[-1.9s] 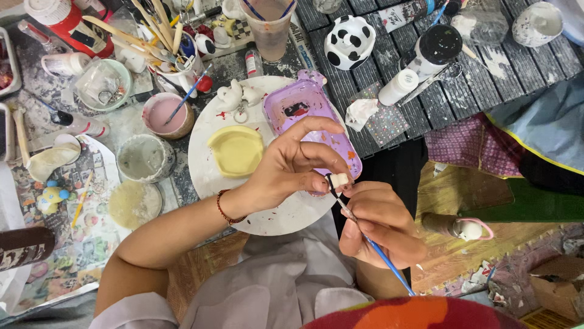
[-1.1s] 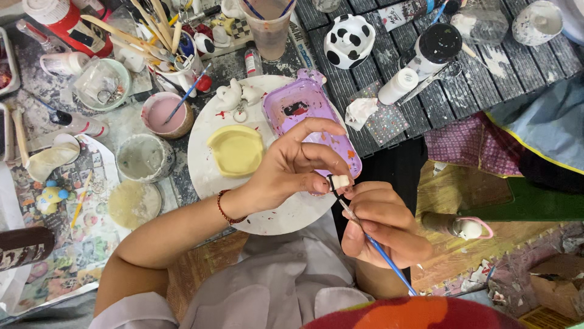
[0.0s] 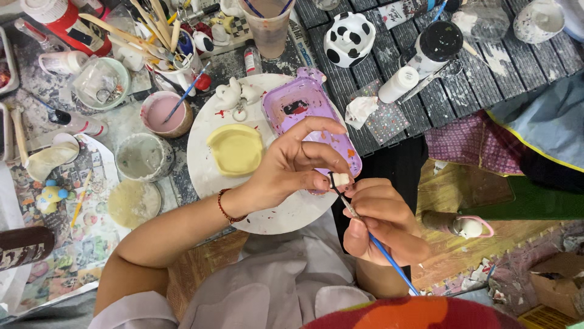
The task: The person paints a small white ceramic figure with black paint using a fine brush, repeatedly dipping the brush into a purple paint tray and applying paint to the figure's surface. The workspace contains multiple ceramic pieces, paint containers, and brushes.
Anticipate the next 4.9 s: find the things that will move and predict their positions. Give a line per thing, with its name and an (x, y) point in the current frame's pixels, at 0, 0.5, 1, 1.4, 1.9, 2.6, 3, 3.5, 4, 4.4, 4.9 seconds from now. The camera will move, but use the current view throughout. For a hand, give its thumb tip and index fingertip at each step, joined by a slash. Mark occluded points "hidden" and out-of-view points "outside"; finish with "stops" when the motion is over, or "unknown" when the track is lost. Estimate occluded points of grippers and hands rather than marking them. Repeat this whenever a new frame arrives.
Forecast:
small white ceramic figure with black stripe: (339, 179) (339, 177) (336, 160) (342, 170) (356, 156) (379, 151) (376, 152) (376, 149) (370, 155) (376, 152) (377, 148)
fine blue-handled paintbrush: (374, 239) (394, 245) (417, 209) (399, 206) (397, 211) (413, 206) (412, 203) (411, 198) (410, 198) (415, 194) (416, 193)
left hand: (328, 187)/(341, 130) (324, 181)/(341, 130) (324, 153)/(339, 125) (328, 165)/(340, 131) (322, 146)/(330, 136) (321, 143)/(340, 146) (330, 153)/(332, 150) (320, 139)/(342, 133) (323, 149)/(322, 155) (324, 145)/(323, 137) (333, 164)/(312, 82)
right hand: (353, 222)/(381, 223) (370, 223)/(396, 222) (393, 186)/(409, 178) (346, 185)/(387, 181) (356, 164)/(392, 185) (378, 157)/(414, 175) (375, 159)/(411, 175) (374, 156)/(409, 171) (370, 161)/(406, 173) (377, 161)/(411, 170) (379, 157)/(412, 167)

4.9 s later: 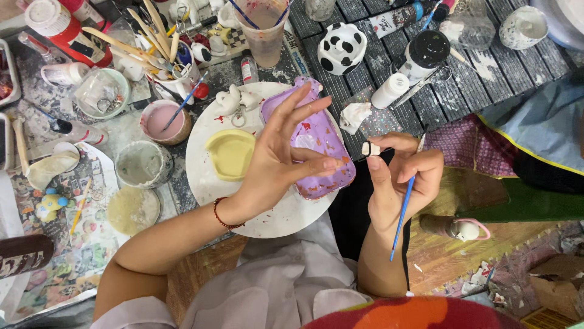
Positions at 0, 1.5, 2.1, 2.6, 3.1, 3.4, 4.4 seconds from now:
small white ceramic figure with black stripe: (370, 149) (347, 167) (339, 170) stops
fine blue-handled paintbrush: (409, 192) (392, 195) (386, 198) (384, 200) (451, 213) (418, 224) (442, 172)
left hand: (328, 165)/(306, 86) (329, 170)/(345, 158) (324, 173)/(341, 166) (323, 171)/(336, 164) (324, 176)/(327, 161) (326, 177)/(326, 160) (327, 173)/(329, 167)
right hand: (372, 157)/(404, 167) (351, 174)/(383, 175) (343, 175)/(374, 180) (340, 169)/(372, 178) (425, 199)/(403, 168) (381, 206)/(403, 197) (393, 194)/(389, 179)

